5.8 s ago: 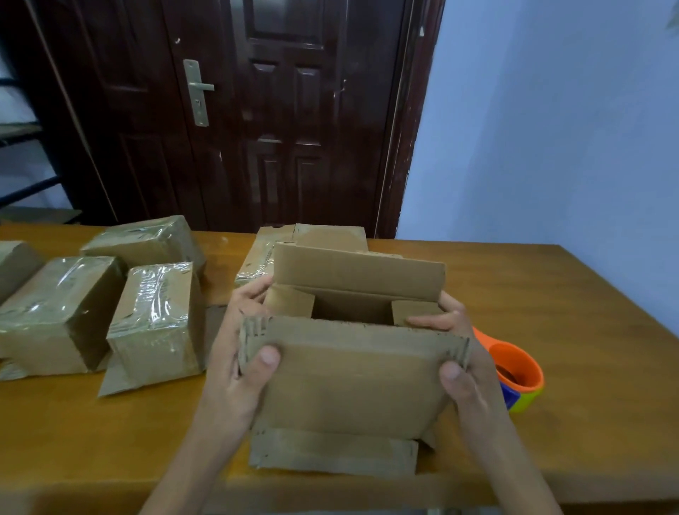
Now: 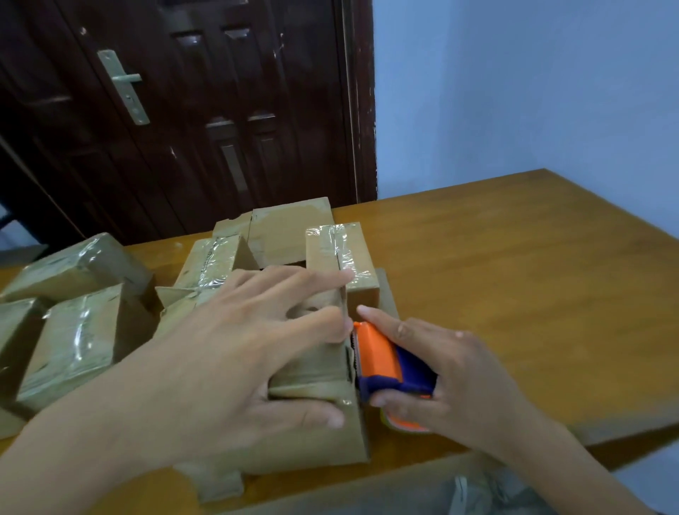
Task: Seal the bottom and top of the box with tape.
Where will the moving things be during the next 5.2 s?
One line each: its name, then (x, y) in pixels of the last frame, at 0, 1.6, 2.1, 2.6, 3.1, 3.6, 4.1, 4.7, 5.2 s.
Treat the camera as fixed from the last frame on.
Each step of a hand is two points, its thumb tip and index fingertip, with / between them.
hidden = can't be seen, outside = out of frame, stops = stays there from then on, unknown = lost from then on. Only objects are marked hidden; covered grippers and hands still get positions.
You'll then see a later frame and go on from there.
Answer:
brown cardboard box: (278, 377) (276, 379) (277, 367) (291, 367) (298, 364) (304, 373) (308, 371) (292, 374) (259, 395)
orange and blue tape dispenser: (398, 370) (409, 289) (399, 301) (417, 304) (443, 315) (455, 331) (464, 314) (475, 336) (475, 336)
left hand: (357, 436)/(355, 349) (223, 417)/(210, 350) (311, 391)/(269, 276) (386, 376)/(351, 264) (386, 374)/(355, 263) (380, 378)/(357, 268) (382, 378)/(357, 268) (383, 369)/(355, 265) (225, 397)/(226, 308)
right hand: (365, 404)/(360, 303) (386, 313)/(352, 252) (380, 329)/(344, 255) (402, 334)/(365, 258) (429, 348)/(393, 274) (448, 359)/(406, 303) (441, 329)/(431, 273) (382, 358)/(369, 296) (350, 346)/(336, 329)

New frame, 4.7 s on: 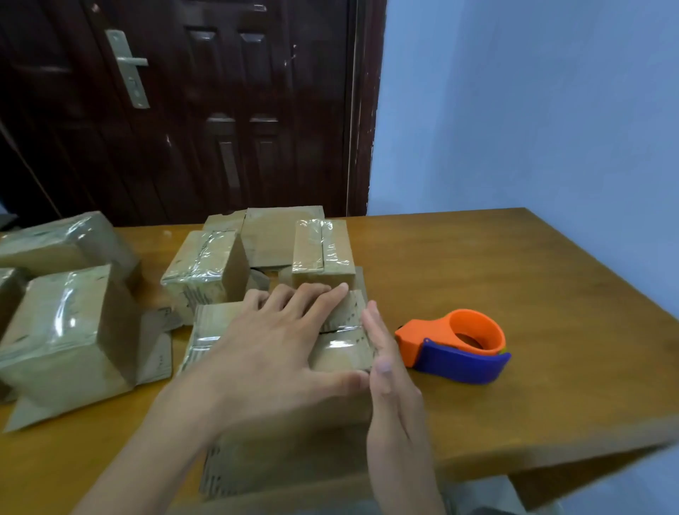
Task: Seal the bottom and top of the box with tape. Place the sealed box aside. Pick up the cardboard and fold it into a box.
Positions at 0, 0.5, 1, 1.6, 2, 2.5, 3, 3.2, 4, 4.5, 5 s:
brown cardboard box: (286, 366) (278, 375) (284, 380) (290, 373) (298, 387) (277, 379) (331, 355) (339, 344) stops
orange and blue tape dispenser: (454, 347) (454, 347) (454, 347) (454, 347) (454, 347) (425, 349) (467, 348) (469, 352) (466, 367) (452, 406) (456, 428)
left hand: (370, 370)/(351, 273) (222, 381)/(227, 298) (222, 353)/(179, 296) (211, 324)/(224, 326) (248, 336)/(229, 337) (185, 369)/(209, 333) (336, 403)/(314, 366) (350, 382)/(324, 349) (397, 338)/(405, 304) (350, 332)/(351, 329) (365, 379)/(377, 374)
right hand: (374, 358)/(362, 303) (340, 347)/(327, 331) (295, 333)/(319, 314) (317, 295)/(325, 307) (286, 335)/(339, 247) (412, 328)/(427, 308) (443, 371)/(463, 311) (448, 386)/(470, 312) (451, 410)/(472, 300) (442, 443)/(432, 319) (447, 461)/(419, 334)

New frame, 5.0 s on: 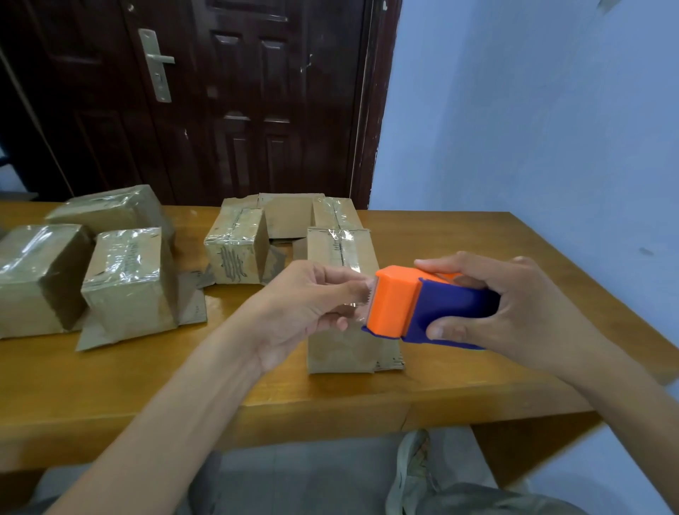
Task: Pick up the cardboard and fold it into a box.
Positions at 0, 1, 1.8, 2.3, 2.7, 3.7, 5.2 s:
brown cardboard box: (345, 303) (345, 303) (345, 303) (349, 294) (354, 289) (362, 286) (361, 286)
orange and blue tape dispenser: (433, 308) (467, 295) (434, 308) (433, 316) (437, 317) (468, 318) (476, 307)
left hand: (376, 287)/(382, 296) (307, 296)/(301, 313) (306, 305)/(305, 323) (304, 297)/(311, 309) (353, 293)/(371, 278) (356, 300)/(375, 287) (356, 300)/(376, 288)
right hand: (426, 326)/(413, 263) (460, 273)/(448, 285) (430, 291)/(416, 297) (419, 305)/(419, 306) (432, 305)/(426, 307) (453, 309)/(447, 311) (402, 301)/(400, 319)

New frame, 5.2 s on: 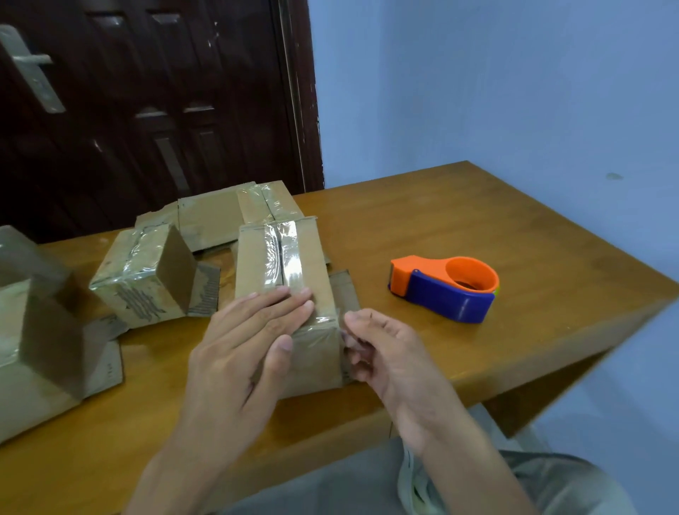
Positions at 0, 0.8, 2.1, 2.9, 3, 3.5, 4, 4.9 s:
brown cardboard box: (289, 306) (285, 305) (287, 307) (285, 307) (286, 306) (289, 303) (288, 301) (272, 347)
left hand: (283, 328)/(310, 303) (285, 324)/(310, 303) (246, 357)/(253, 315) (241, 331)/(254, 312) (252, 332)/(253, 313) (264, 340)/(253, 314) (270, 329)/(259, 312) (230, 316)/(261, 303)
right hand: (347, 312)/(347, 335) (361, 340)/(331, 295) (340, 330)/(322, 293) (337, 316)/(323, 301) (326, 315)/(324, 305) (325, 319)/(324, 297) (309, 319)/(319, 307) (334, 260)/(308, 256)

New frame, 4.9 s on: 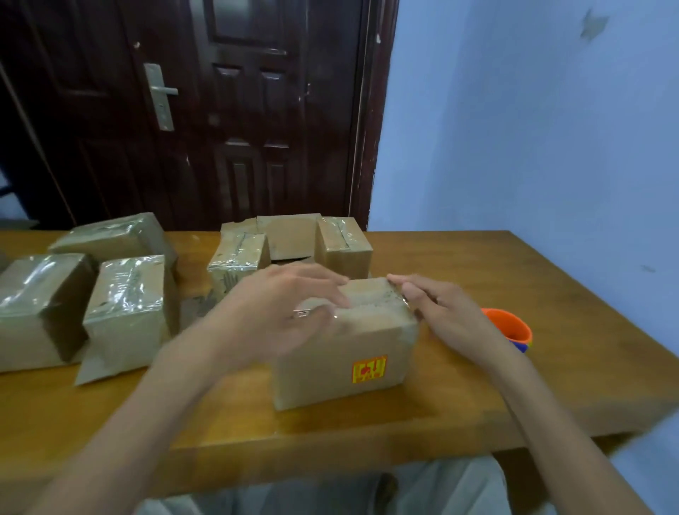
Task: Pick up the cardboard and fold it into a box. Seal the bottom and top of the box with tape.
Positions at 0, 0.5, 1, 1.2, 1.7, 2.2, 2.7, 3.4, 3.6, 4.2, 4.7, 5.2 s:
brown cardboard box: (345, 342) (312, 353) (337, 338) (339, 338) (347, 331) stops
orange and blue tape dispenser: (507, 329) (507, 329) (469, 329) (470, 326) (477, 322) (421, 334) (400, 340) (395, 333) (406, 336) (483, 313) (475, 319) (476, 320)
left hand: (336, 305)/(356, 302) (315, 363)/(336, 324) (351, 362)/(341, 312) (357, 362)/(340, 311) (366, 337)/(361, 273) (339, 286)/(363, 302) (344, 294)/(365, 303) (336, 294)/(343, 296) (330, 310)/(330, 309) (306, 329)/(308, 331) (303, 328)/(306, 336) (301, 336)/(302, 343)
right hand: (404, 285)/(384, 278) (339, 279)/(337, 256) (468, 339)/(468, 303) (467, 340)/(491, 322) (484, 341)/(472, 293) (428, 355)/(411, 292) (421, 352)/(391, 291) (412, 345)/(385, 288) (424, 349)/(399, 292) (484, 296)/(454, 284) (480, 307)/(453, 295) (482, 305)/(456, 294)

